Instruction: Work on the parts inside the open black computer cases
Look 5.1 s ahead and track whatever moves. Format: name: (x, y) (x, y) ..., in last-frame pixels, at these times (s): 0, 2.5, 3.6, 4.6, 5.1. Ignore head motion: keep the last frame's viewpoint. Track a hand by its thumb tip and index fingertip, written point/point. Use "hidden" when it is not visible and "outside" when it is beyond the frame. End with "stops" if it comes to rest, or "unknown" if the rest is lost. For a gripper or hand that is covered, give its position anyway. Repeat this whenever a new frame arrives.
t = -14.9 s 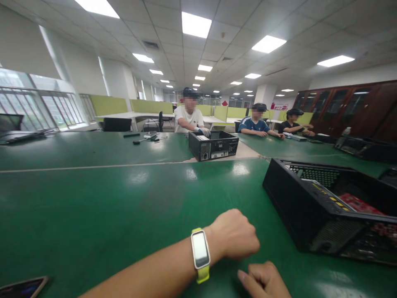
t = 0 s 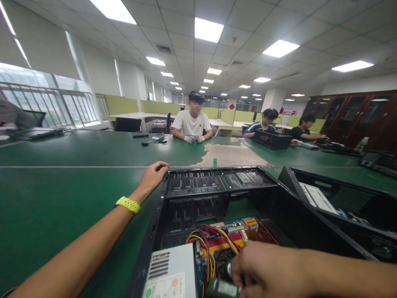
black computer case with silver power supply and red-yellow cables: (226, 236) (202, 273) (166, 182) (172, 169) (175, 163)
left hand: (169, 164)/(170, 168) outside (116, 207)/(126, 191) unknown

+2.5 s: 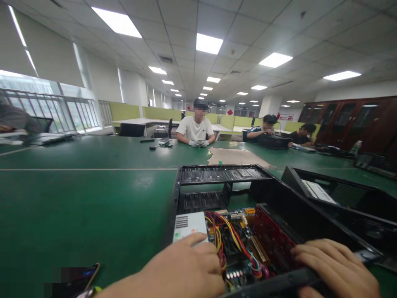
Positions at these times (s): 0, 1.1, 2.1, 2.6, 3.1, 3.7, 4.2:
black computer case with silver power supply and red-yellow cables: (239, 232) (188, 177) (193, 167) (195, 162) (209, 146) stops
black computer case with teal fan: (341, 207) hidden hidden hidden (351, 229) (261, 275) (261, 282)
left hand: outside/(223, 297) (150, 197)/(157, 184) unknown

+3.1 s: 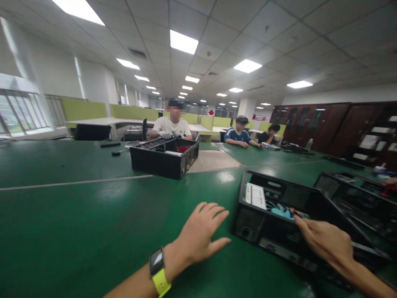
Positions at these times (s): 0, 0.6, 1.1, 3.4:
black computer case with teal fan: (298, 222) (222, 286) (224, 286) (187, 209)
left hand: (237, 252)/(236, 219) outside outside/(232, 284) (150, 221)/(159, 200)
right hand: (294, 222)/(295, 233) (257, 270)/(256, 267) outside/(244, 268) (198, 220)/(192, 213)

